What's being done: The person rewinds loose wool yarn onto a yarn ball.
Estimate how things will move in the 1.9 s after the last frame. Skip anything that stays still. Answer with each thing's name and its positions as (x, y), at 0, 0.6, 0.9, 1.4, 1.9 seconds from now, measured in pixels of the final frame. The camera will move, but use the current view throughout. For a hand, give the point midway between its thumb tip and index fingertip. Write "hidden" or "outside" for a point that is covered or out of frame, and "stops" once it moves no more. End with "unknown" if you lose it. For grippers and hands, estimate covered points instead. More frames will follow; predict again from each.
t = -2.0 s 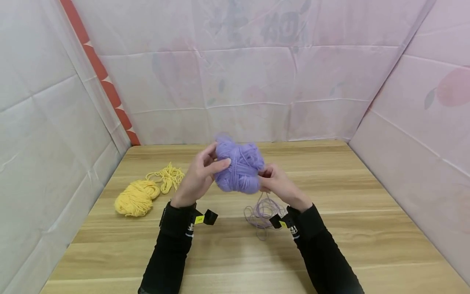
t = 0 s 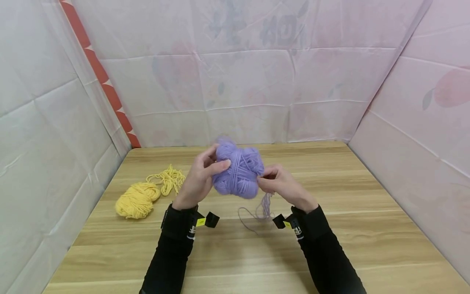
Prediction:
purple yarn ball: (238, 170) (239, 183) (237, 173) (232, 159) (230, 154)
left hand: (239, 157) (252, 172) (245, 162) (233, 151) (226, 145)
right hand: (265, 187) (269, 169) (263, 170) (252, 179) (247, 185)

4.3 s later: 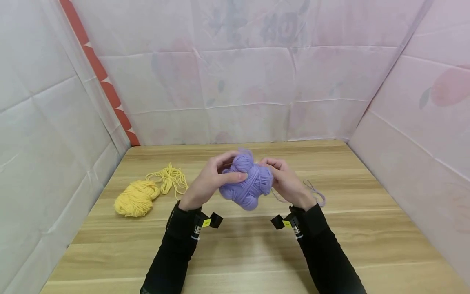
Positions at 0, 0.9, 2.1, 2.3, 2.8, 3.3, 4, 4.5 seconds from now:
purple yarn ball: (246, 180) (240, 169) (236, 158) (239, 163) (242, 170) (247, 184) (241, 172) (236, 158)
left hand: (254, 167) (246, 158) (234, 147) (237, 150) (243, 157) (256, 172) (250, 163) (236, 149)
right hand: (267, 170) (263, 174) (255, 185) (263, 187) (270, 185) (269, 174) (266, 169) (258, 177)

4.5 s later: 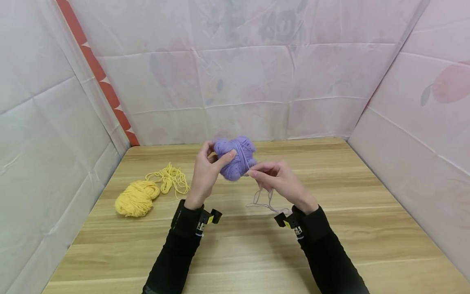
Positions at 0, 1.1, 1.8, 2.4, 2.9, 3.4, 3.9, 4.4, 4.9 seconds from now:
purple yarn ball: (235, 158) (239, 169) (244, 182) (239, 166) (235, 157) (235, 157) (245, 183) (242, 178) (237, 165)
left hand: (236, 149) (242, 153) (257, 171) (244, 154) (233, 146) (231, 145) (253, 166) (254, 167) (241, 155)
right hand: (257, 176) (264, 181) (270, 166) (258, 176) (253, 185) (254, 186) (267, 177) (267, 168) (258, 179)

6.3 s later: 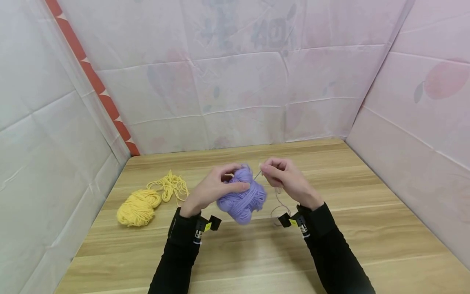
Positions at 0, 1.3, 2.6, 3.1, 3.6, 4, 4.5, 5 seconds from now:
purple yarn ball: (242, 194) (228, 159) (238, 188) (231, 167) (232, 162) (239, 185) (238, 186) (233, 165)
left hand: (255, 178) (219, 150) (250, 172) (231, 154) (226, 149) (245, 164) (249, 169) (228, 151)
right hand: (272, 174) (254, 189) (263, 175) (254, 185) (252, 190) (264, 188) (264, 173) (254, 190)

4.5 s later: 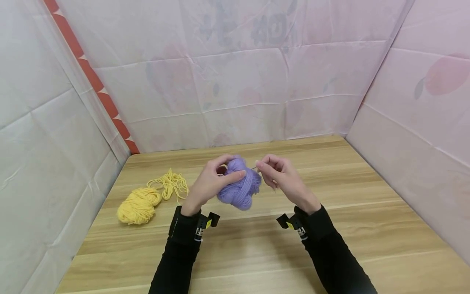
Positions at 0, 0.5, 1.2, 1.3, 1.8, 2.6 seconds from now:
purple yarn ball: (239, 184) (233, 162) (236, 166) (237, 167) (244, 179) (250, 165)
left hand: (249, 167) (229, 149) (233, 148) (234, 150) (247, 160) (242, 152)
right hand: (264, 171) (255, 187) (265, 186) (266, 185) (264, 170) (260, 158)

